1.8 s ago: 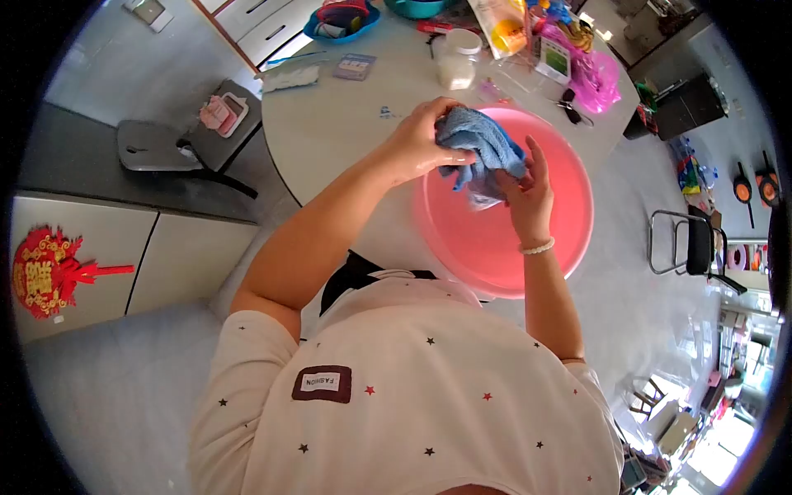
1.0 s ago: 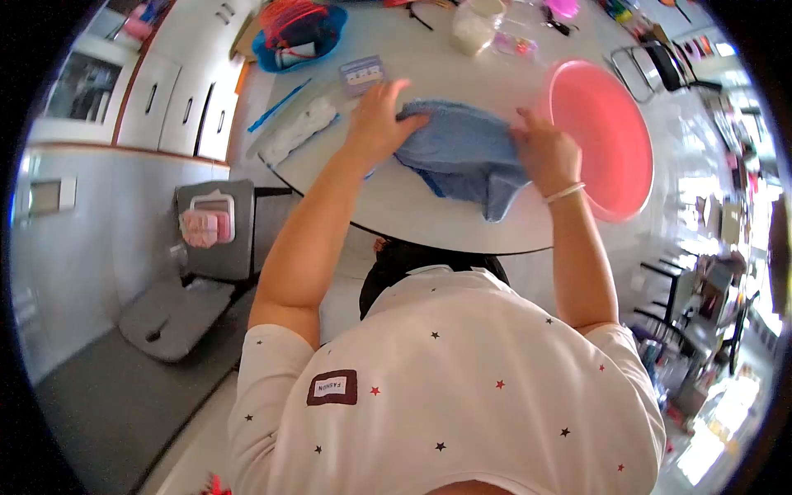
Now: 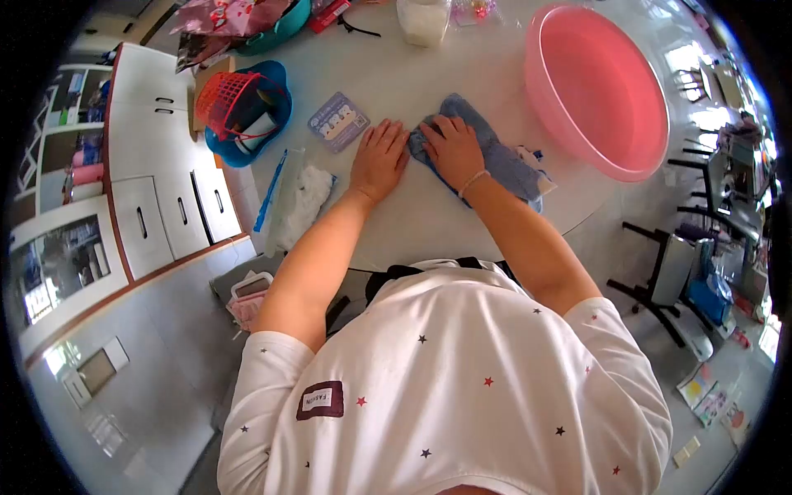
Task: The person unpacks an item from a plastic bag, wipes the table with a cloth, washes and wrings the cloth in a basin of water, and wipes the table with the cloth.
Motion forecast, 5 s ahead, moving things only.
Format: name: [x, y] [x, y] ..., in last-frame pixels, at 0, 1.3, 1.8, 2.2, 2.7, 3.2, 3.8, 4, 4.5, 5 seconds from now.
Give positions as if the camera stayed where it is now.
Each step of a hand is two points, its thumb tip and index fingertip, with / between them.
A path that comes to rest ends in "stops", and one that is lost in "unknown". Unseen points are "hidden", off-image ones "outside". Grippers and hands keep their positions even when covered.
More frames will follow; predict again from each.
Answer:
blue cloth: [480, 151] [473, 153] [466, 146] [466, 148] [467, 152] [465, 147] [451, 151] [455, 180] [448, 159] [449, 159]
left hand: [403, 154]/[406, 133] [403, 154]/[405, 133] [401, 154]/[404, 134] [400, 153]/[404, 133] [401, 154]/[405, 134] [401, 155]/[406, 133] [400, 154]/[404, 132] [400, 154]/[406, 130] [412, 173]/[413, 151] [412, 176]/[418, 157]
right hand: [432, 145]/[425, 126] [444, 138]/[435, 123] [439, 119]/[437, 113] [440, 133]/[438, 123] [436, 136]/[433, 126] [438, 125]/[427, 114] [445, 108]/[455, 113] [445, 154]/[459, 161] [455, 119]/[461, 123] [441, 123]/[454, 145]

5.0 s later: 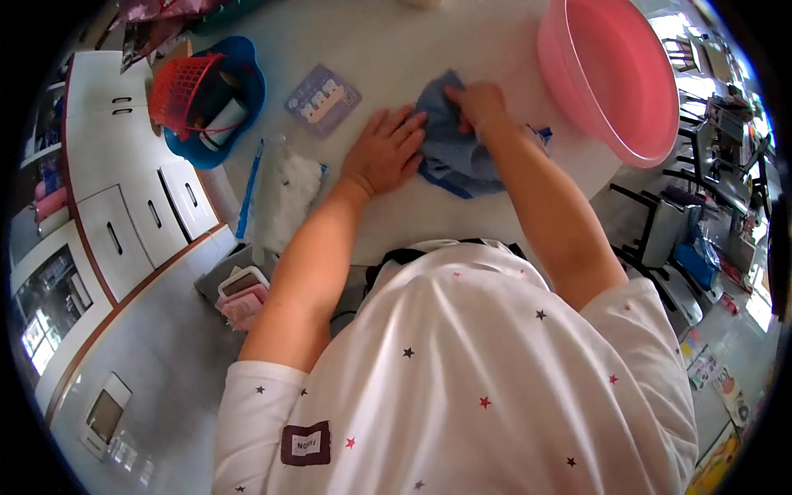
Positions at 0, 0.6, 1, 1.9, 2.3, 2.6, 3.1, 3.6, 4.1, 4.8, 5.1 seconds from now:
left hand: [416, 160]/[423, 138] [420, 152]/[419, 115] [420, 149]/[415, 112] [419, 146]/[416, 111] [419, 148]/[415, 109] [419, 146]/[412, 106] [417, 147]/[411, 110] [416, 146]/[410, 107] [418, 149]/[416, 115] stops
right hand: [446, 97]/[461, 122] [447, 90]/[463, 107] [450, 76]/[465, 90] [448, 106]/[466, 116] [451, 85]/[459, 110] [455, 96]/[465, 115] [453, 79]/[460, 102] [454, 97]/[464, 119] [453, 91]/[457, 107] [455, 76]/[461, 97] [454, 81]/[460, 97]

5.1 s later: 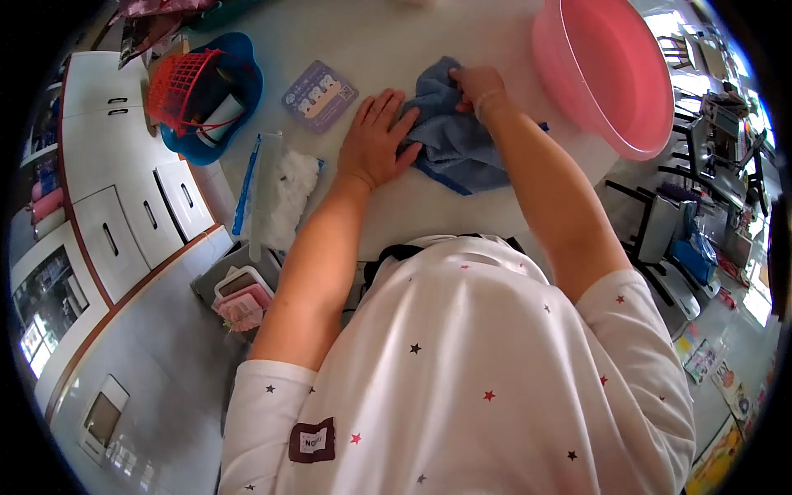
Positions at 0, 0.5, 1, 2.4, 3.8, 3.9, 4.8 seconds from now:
blue cloth: [450, 131] [452, 137] [453, 137] [467, 159] [460, 155] stops
left hand: [418, 144]/[416, 113] [417, 143]/[415, 111] [418, 144]/[416, 116] [395, 112]/[392, 84] stops
right hand: [451, 77]/[457, 93] [450, 81]/[458, 103] [456, 86]/[459, 104] [454, 103]/[468, 111] [438, 90]/[456, 110] [428, 82]/[447, 99] [434, 99]/[450, 114]

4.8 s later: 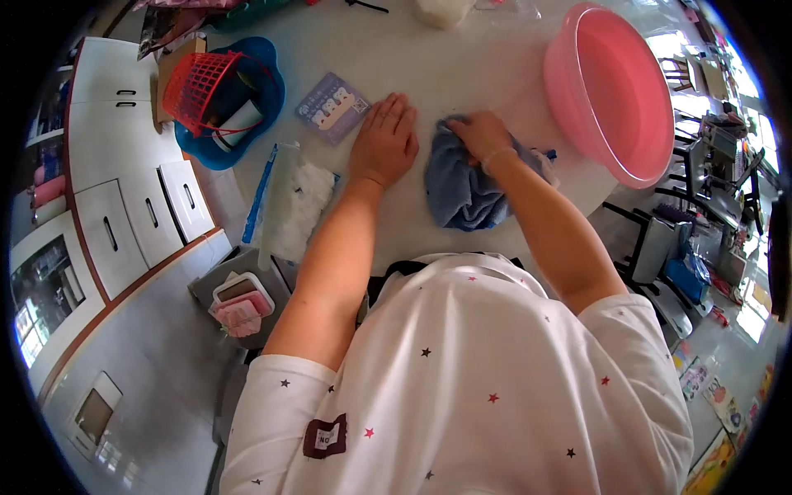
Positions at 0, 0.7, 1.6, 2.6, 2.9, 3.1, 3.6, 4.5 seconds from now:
right hand: [450, 122]/[463, 137] [447, 117]/[460, 134] [441, 109]/[456, 125] [461, 123]/[474, 133] [458, 115]/[468, 128] [452, 108]/[462, 124] [461, 109]/[475, 113] [462, 111]/[478, 117]

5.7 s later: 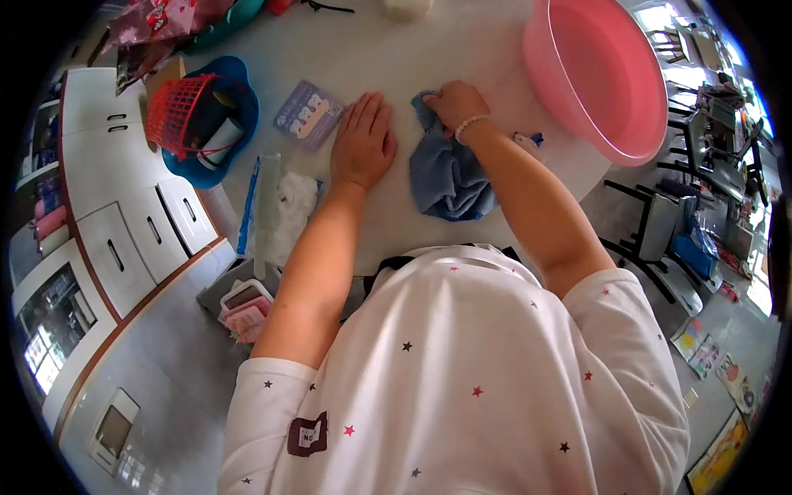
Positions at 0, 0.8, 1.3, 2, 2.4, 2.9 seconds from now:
blue cloth: [450, 166] [456, 163] [462, 163] [468, 162] [463, 162] [458, 161]
right hand: [428, 96]/[446, 104] [448, 100]/[462, 106] [451, 104]/[466, 109] [460, 96]/[473, 105] [445, 93]/[462, 100] [439, 91]/[458, 100]

